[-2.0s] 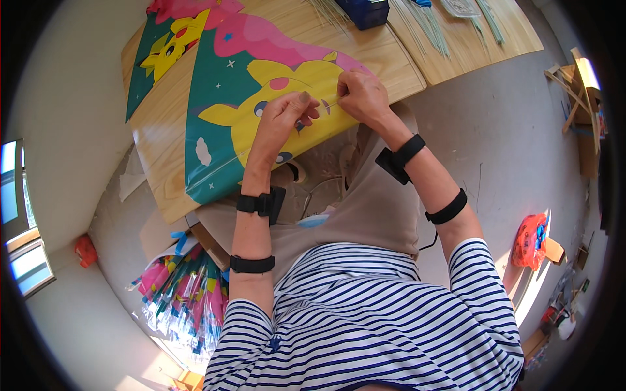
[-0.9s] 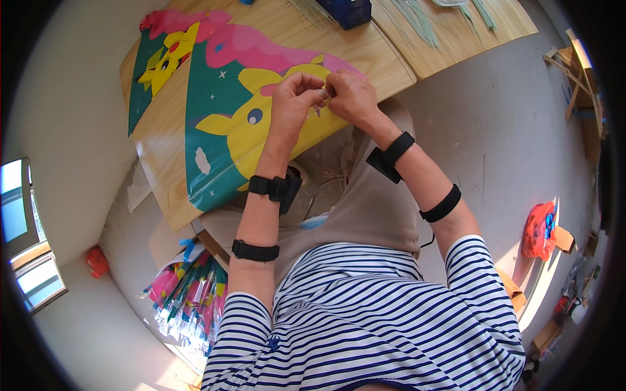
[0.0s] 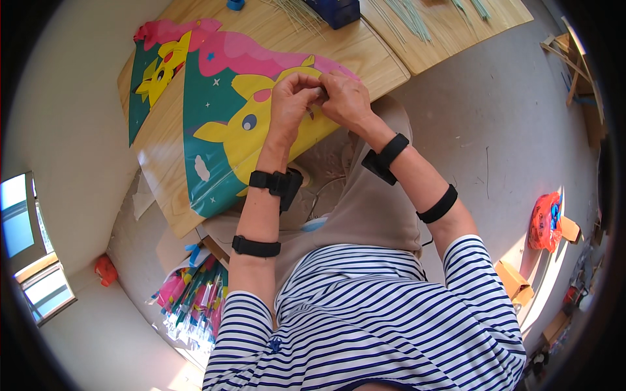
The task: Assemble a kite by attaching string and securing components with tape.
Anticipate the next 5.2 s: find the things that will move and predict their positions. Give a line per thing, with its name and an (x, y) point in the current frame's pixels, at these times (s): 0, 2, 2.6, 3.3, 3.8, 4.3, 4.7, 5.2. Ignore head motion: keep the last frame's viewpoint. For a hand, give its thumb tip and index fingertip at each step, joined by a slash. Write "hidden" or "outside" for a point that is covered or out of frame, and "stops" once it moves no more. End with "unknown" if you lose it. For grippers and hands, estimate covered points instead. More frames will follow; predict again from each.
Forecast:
strip of clear tape: (322, 93) (308, 109) (311, 108) (319, 103) (316, 107) (320, 104) (319, 106) (325, 101)
left hand: (319, 88)/(318, 83) (290, 121)/(286, 120) (298, 115)/(294, 113) (305, 111)/(301, 110) stops
right hand: (317, 98)/(322, 89) (328, 97)/(325, 93) (328, 98)/(324, 93) (333, 97)/(329, 93) (321, 104)/(322, 92) (331, 101)/(337, 88) (328, 103)/(334, 95) (346, 92)/(349, 87)

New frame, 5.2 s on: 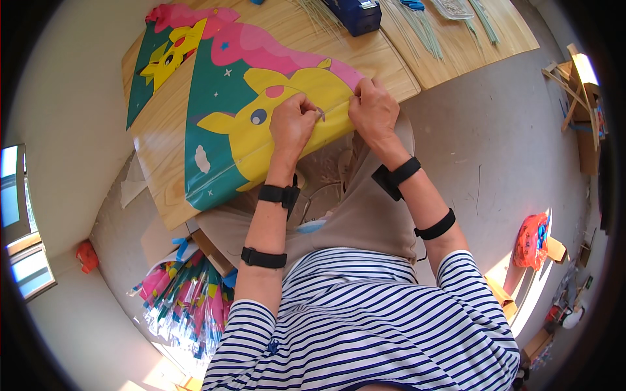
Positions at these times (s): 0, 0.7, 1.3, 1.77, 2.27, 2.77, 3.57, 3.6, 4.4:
large Pikachu kite: (259, 119) (259, 120) (259, 118) (257, 120) (254, 122) (246, 127) (255, 123) stops
left hand: (314, 112)/(310, 111) (309, 115)/(307, 113) (291, 176)/(273, 144) (297, 178)/(274, 144) (261, 201)/(239, 169) (214, 208)/(203, 198) (216, 186)/(213, 185) (216, 186)/(213, 186) (240, 167)/(238, 166)
right hand: (356, 98)/(360, 94) (327, 142)/(336, 97) (299, 165)/(303, 118) (332, 130)/(347, 90) unknown

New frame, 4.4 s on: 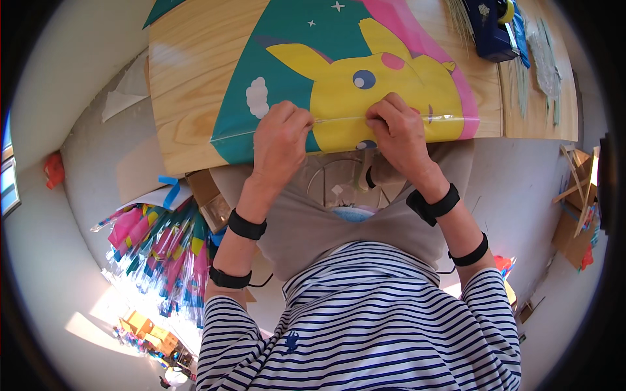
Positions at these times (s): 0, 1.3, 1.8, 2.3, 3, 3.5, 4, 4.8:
strip of clear tape: hidden hidden hidden (501, 42) (499, 47) (496, 60) (491, 54) (491, 69)
left hand: (307, 125)/(307, 123) (301, 127)/(299, 124) (300, 128)/(297, 126) (301, 149)/(299, 147) (309, 168)/(306, 165) (309, 170)/(306, 167) (429, 91)/(430, 80) (482, 40)/(478, 31)
right hand: (375, 120)/(375, 118) (347, 119)/(343, 115) (448, 102)/(449, 97) (509, 43)/(505, 41) (508, 49)/(503, 50) (506, 66)/(499, 62) (497, 57)/(497, 58) (495, 94)/(492, 96)

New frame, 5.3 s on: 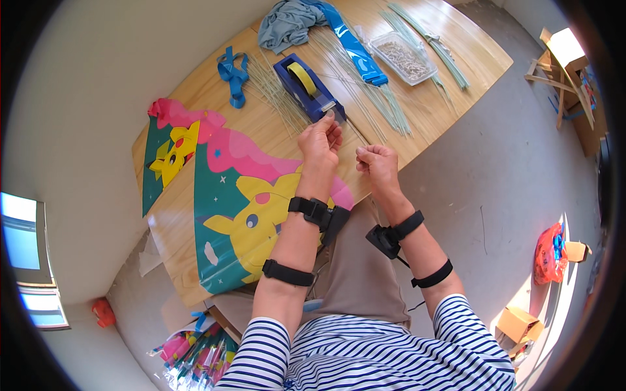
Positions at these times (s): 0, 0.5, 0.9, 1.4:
strip of clear tape: (345, 133) (355, 142) (346, 158) (233, 242)
left hand: (330, 114)/(328, 118) (340, 122)/(333, 125) (320, 145)/(313, 132) (202, 249)/(195, 246)
right hand: (358, 148)/(357, 152) (363, 153)/(363, 157) (367, 168)/(367, 171) (260, 232)/(260, 230)

